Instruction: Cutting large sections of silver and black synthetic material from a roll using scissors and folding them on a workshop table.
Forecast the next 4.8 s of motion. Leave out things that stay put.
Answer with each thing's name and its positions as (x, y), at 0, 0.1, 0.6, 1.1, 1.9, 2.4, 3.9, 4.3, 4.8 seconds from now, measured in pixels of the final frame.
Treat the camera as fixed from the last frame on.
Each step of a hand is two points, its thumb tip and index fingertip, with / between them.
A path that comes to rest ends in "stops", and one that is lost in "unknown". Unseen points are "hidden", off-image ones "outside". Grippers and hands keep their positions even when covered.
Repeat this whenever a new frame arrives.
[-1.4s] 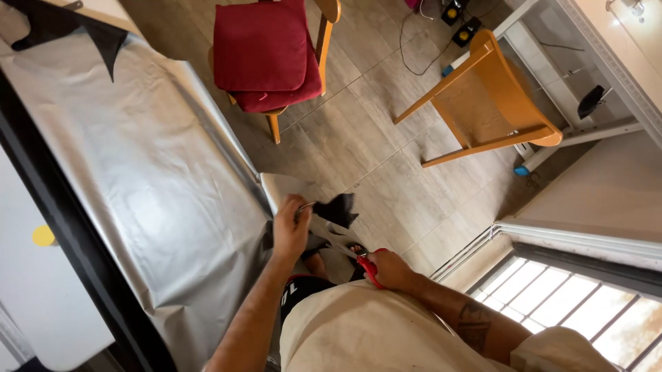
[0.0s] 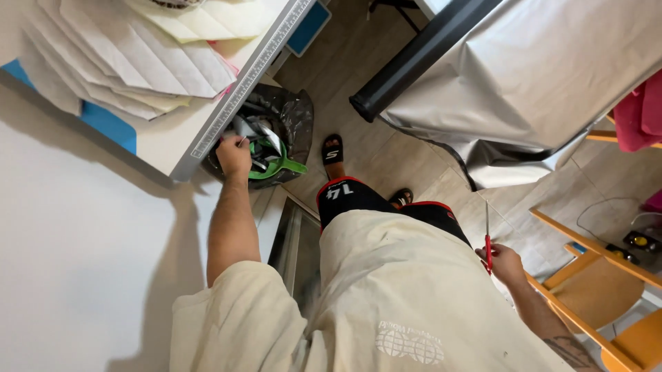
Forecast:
red-handled scissors: (488, 244) (488, 246) (472, 250) (481, 256) (574, 245) (579, 268) outside outside outside
roll of silver and black fabric: (507, 83) (507, 83) (507, 83) (564, 42) (557, 34) (550, 13) outside outside outside
left hand: (245, 139)/(242, 139) (243, 142)/(241, 142) (318, 132)/(308, 114) (378, 113)/(369, 76) (512, 188)/(519, 168) (527, 194)/(510, 186) outside outside (642, 93)/(640, 67)
right hand: (474, 250)/(483, 248) (474, 250)/(484, 250) (460, 257)/(469, 258) (475, 268)/(474, 264) (566, 251)/(566, 251) (576, 267)/(570, 265) outside outside outside

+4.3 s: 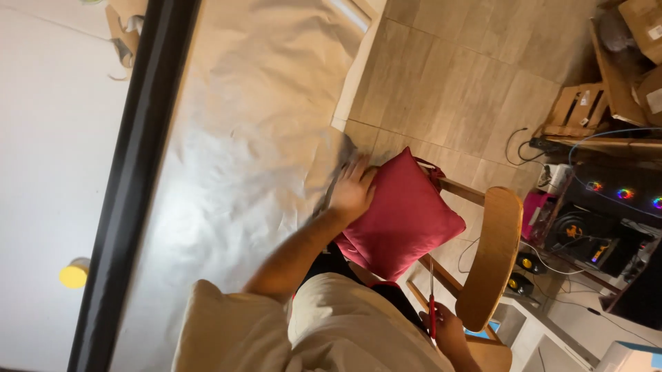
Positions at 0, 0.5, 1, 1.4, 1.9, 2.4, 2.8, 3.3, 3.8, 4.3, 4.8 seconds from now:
red-handled scissors: (432, 303) (446, 272) (455, 305) (470, 339) (585, 266) (642, 197) (644, 95) outside outside outside outside
roll of silver and black fabric: (212, 176) (212, 176) (212, 176) (212, 176) (212, 176) (212, 176) (212, 176) (212, 176) (212, 176) (250, 176) (257, 108)
left hand: (374, 185)/(377, 169) (317, 309)/(301, 293) (349, 364)/(341, 357) (378, 362)/(369, 353) (459, 290)/(443, 281) (487, 216)/(461, 210) (458, 123)/(435, 119) (454, 65)/(428, 67) (386, 6)/(370, 55) (362, 32)/(364, 71) (353, 12)/(361, 56)
right hand: (421, 314)/(429, 306) (440, 289)/(442, 274) (453, 326)/(454, 305) (473, 356)/(469, 334) (578, 278)/(580, 257) (631, 203)/(636, 182) (641, 115)/(636, 94) outside outside outside outside

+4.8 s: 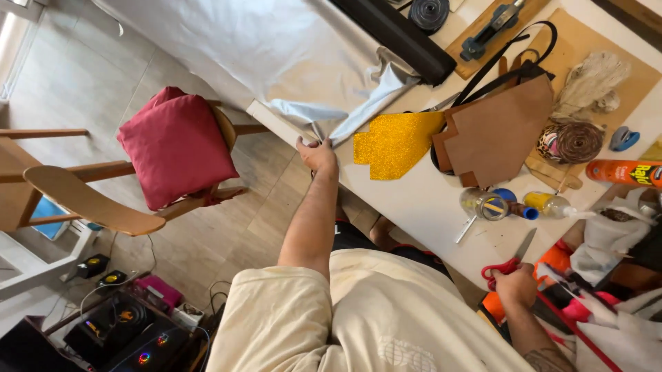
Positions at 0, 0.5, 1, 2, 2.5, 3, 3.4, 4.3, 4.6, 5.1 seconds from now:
red-handled scissors: (511, 263) (513, 264) (524, 286) (295, 145) (280, 128) (267, 123) (261, 117) (246, 110) (241, 105) (233, 92)
roll of silver and black fabric: (290, 46) (306, 51) (315, 70) (337, 67) (331, 60) (333, 65) (338, 56) (337, 52) (340, 51) (340, 42)
left hand: (326, 141)/(298, 140) (349, 147)/(334, 143) (341, 176)/(341, 184) (245, 126)/(241, 123) (240, 130)/(239, 130) (245, 131)/(243, 131) stops
right hand: (492, 270)/(517, 268) (492, 270)/(519, 268) (508, 296)/(511, 292) (288, 162)/(296, 149) (278, 140)/(285, 139) (264, 133)/(271, 133) (261, 129)/(267, 130) (246, 122)/(252, 123) (241, 116)/(247, 118) (232, 104)/(239, 105)

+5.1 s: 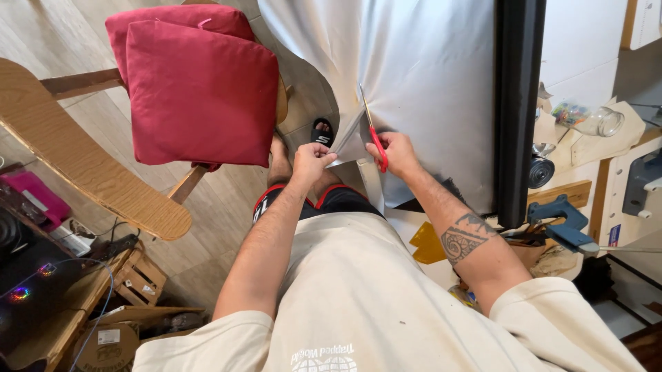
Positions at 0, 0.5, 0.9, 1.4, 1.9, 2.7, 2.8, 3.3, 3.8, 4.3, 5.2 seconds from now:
red-handled scissors: (373, 134) (363, 94) (348, 44) outside outside (330, 69) (332, 67) outside outside outside outside
roll of silver and black fabric: (440, 88) (449, 70) (454, 49) (451, 3) outside outside outside outside outside outside outside
wooden chair with red cushions: (197, 95) (197, 95) (197, 95) (197, 95) (197, 95) (135, 108) (108, 104) (58, 73) stops
left hand: (336, 159)/(332, 153) (335, 160)/(329, 154) (329, 160)/(324, 155) (324, 160)/(318, 161) (294, 162)/(269, 130) (1, 161)/outside outside (140, 6)/outside outside outside outside
right hand: (366, 148)/(370, 151) (356, 108)/(363, 115) (341, 61)/(347, 68) outside outside (323, 82)/(333, 86) (324, 84)/(333, 85) (330, 17)/(334, 19) outside outside outside

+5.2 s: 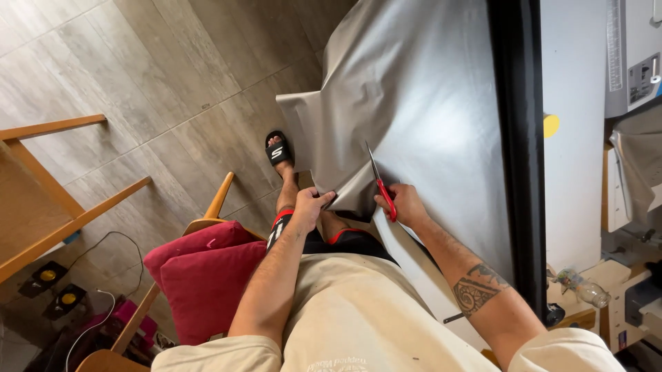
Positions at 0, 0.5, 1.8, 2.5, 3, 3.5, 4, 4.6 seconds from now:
red-handled scissors: (381, 186) (371, 131) outside (351, 139) (537, 130) outside (404, 192) (548, 365)
roll of silver and black fabric: (450, 134) (458, 125) (510, 270) stops
long silver and black fabric strip: hidden hidden (220, 39) (278, 99) (447, 177) (443, 11) (441, 144) outside
left hand: (335, 193)/(330, 191) (340, 193)/(335, 193) (335, 208)/(312, 204) (333, 178)/(320, 176) (358, 118)/(364, 116) (310, 128)/(348, 104) (397, 155)/(399, 162) (453, 232)/(468, 218)
right hand: (378, 199)/(385, 205) (364, 144)/(375, 153) outside (334, 163)/(340, 152) (484, 169)/(482, 147) outside (363, 188)/(384, 185) (536, 344)/(536, 344)

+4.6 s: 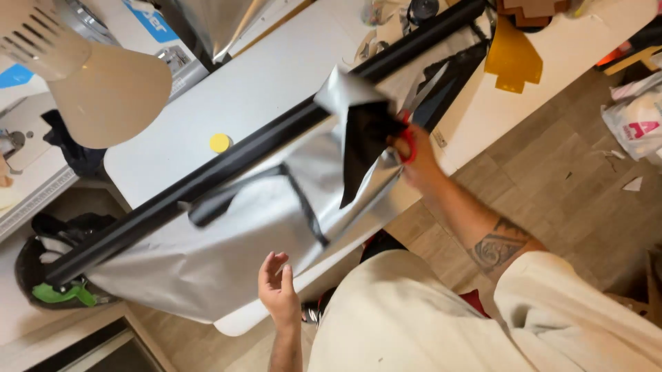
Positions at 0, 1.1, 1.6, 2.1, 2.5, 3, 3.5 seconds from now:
red-handled scissors: (409, 124) outside outside outside (536, 68) (594, 46) (588, 43)
long silver and black fabric strip: (336, 155) outside outside outside stops
left hand: (285, 273)/(273, 259) (404, 190)/(394, 185) (441, 193)/(426, 187) (440, 194)/(425, 190) (424, 202)/(412, 199) (405, 211)/(392, 210) (440, 200)/(428, 195)
right hand: (387, 145)/(388, 141) outside outside unknown

